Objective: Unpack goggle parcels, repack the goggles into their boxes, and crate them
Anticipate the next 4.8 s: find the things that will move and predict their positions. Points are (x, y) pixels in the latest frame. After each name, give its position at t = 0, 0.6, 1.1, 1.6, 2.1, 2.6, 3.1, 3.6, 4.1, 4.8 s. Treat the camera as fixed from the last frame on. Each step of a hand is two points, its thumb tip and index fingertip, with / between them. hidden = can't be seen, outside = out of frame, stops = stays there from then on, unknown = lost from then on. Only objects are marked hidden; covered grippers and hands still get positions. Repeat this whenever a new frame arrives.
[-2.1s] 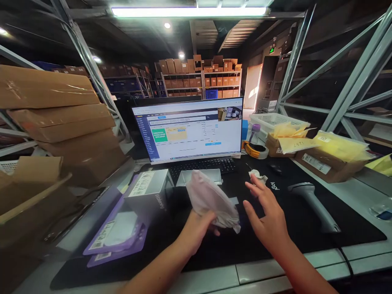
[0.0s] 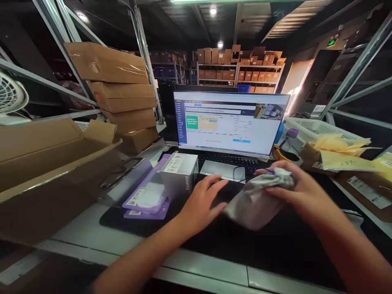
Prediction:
grey drawstring goggle pouch: (258, 201) (203, 206) (218, 211) (207, 216) (212, 215) (219, 222) (219, 221) (216, 222) (212, 219) (211, 215)
black zippered goggle case: (230, 225) (222, 244) (220, 229) (210, 231) (211, 230) (217, 234) (222, 235) (217, 234) (215, 232) (209, 226)
left hand: (224, 203)/(228, 186) (215, 246)/(231, 241) (217, 241)/(216, 231) (201, 238)/(207, 239) (203, 237)/(203, 223) (206, 247)/(200, 236) (210, 249)/(210, 232) (207, 242)/(207, 225) (208, 241)/(205, 225) (194, 244)/(192, 220)
right hand: (267, 189)/(271, 176) (223, 194)/(240, 193) (243, 213)/(226, 197) (217, 227)/(205, 204) (221, 227)/(205, 204) (241, 235)/(235, 227) (239, 258)/(230, 231) (229, 262)/(216, 238) (230, 254)/(220, 221) (230, 239)/(219, 209)

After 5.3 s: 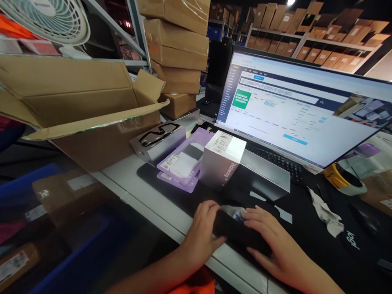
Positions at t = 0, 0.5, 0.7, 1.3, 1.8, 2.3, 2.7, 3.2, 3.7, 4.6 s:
grey drawstring goggle pouch: (234, 213) (236, 214) (237, 212) (237, 214) (243, 219) (257, 225) (266, 229) hidden hidden hidden
black zippered goggle case: (238, 229) (239, 229) (240, 229) (243, 232) (250, 229) (254, 226) (261, 233) (265, 234) (276, 237) (285, 222)
left hand: (219, 233)/(223, 211) (221, 237)/(228, 206) (220, 236)/(227, 206) (238, 258)/(235, 187) (235, 241)/(242, 195) (235, 226)/(242, 201) (251, 241)/(276, 206) (258, 245)/(276, 212) (261, 250)/(275, 215) (295, 248)/(272, 198)
right hand: (255, 246)/(244, 226) (259, 246)/(245, 234) (260, 244)/(246, 228) (253, 252)/(238, 224) (267, 259)/(258, 225) (292, 251)/(288, 238) (274, 249)/(277, 238) (282, 245)/(285, 245) (292, 239)/(304, 258) (326, 259)/(324, 277)

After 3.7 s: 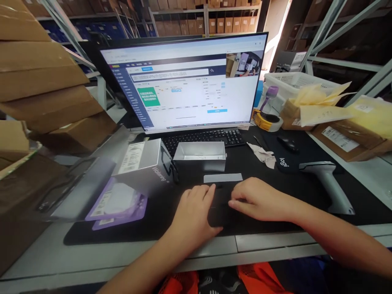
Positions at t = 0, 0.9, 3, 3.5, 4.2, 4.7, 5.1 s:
black zippered goggle case: (223, 206) (202, 200) hidden (211, 191) (213, 189) (217, 174) (212, 152)
silver inner box tray: (200, 155) (200, 155) (204, 197) (211, 198) (214, 193) (219, 188) (212, 162)
silver goggle box sleeve: (144, 167) (144, 167) (144, 167) (144, 167) (144, 167) (129, 173) (141, 166)
left hand: (217, 224)/(217, 188) (204, 222)/(200, 181) (221, 212)/(222, 213) (207, 223)/(172, 195) (168, 177)/(119, 162) (93, 180)/(105, 175) (108, 177)/(120, 174)
right hand: (227, 202)/(240, 210) (222, 215)/(231, 227) unknown

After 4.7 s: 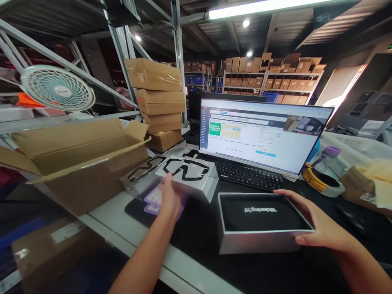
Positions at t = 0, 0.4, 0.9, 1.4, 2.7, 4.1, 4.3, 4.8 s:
black zippered goggle case: (262, 212) (265, 190) (256, 197) hidden hidden hidden hidden hidden
silver inner box tray: (262, 227) (263, 199) (257, 205) (265, 216) hidden hidden hidden hidden
silver goggle box sleeve: (187, 177) (197, 176) (202, 182) (229, 204) (237, 201) (252, 186) stops
silver goggle box sleeve: (143, 175) (143, 175) (143, 175) (143, 175) (143, 175) (157, 184) (203, 200) (256, 210)
left hand: (170, 173)/(173, 172) (177, 175)/(181, 176) (187, 181)/(180, 184) (215, 202)/(210, 201) (217, 212)/(216, 182) (170, 205)/(134, 202) (201, 236)/(192, 240) unknown
right hand: (294, 237)/(277, 193) (282, 216)/(290, 182) (278, 221)/(276, 186) (248, 225)/(260, 186) (258, 225)/(262, 185) (263, 214)/(259, 199) (265, 234)/(242, 206) (273, 238)/(269, 184)

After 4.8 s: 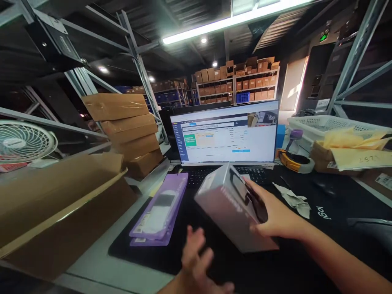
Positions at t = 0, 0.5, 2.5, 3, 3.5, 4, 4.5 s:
silver goggle box sleeve: (236, 208) (235, 232) (200, 247) (163, 228) (180, 196) (180, 192) (180, 191)
silver inner box tray: hidden hidden (260, 221) (262, 226) (265, 226) (252, 220) (242, 217)
black zippered goggle case: hidden hidden (258, 219) (262, 222) (264, 221) (251, 214) (243, 213)
right hand: (250, 231)/(242, 180) (260, 259)/(235, 200) (273, 210)/(282, 218) (286, 223)/(280, 214) (286, 239)/(274, 199) (274, 235)/(270, 200) (258, 213)/(265, 210)

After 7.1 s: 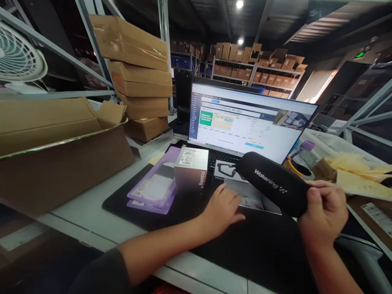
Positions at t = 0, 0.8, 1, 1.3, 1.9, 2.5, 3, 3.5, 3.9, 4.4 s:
silver inner box tray: (250, 198) (272, 201) stops
black zippered goggle case: (271, 183) (266, 220) (267, 231) (256, 207) (245, 200) (226, 234) (226, 256) (238, 235) stops
grey drawstring goggle pouch: hidden hidden hidden hidden (240, 182) (226, 214) (219, 229) (254, 214) (259, 194) (250, 182)
left hand: (246, 215)/(243, 199) (245, 242)/(250, 193) (249, 252)/(252, 199) (257, 226)/(245, 185) (233, 176)/(238, 175) (228, 260)/(224, 221) (229, 265)/(230, 257) (239, 264)/(240, 267) (242, 233)/(236, 179) (248, 196)/(247, 168)
right hand: (306, 191)/(306, 200) (283, 217)/(283, 193) (276, 198)/(266, 195) (280, 212)/(272, 210) (257, 258)/(239, 247) (238, 236)/(238, 207) (244, 232)/(229, 226) (272, 206)/(266, 199) (284, 197)/(277, 194) (272, 179)/(276, 176)

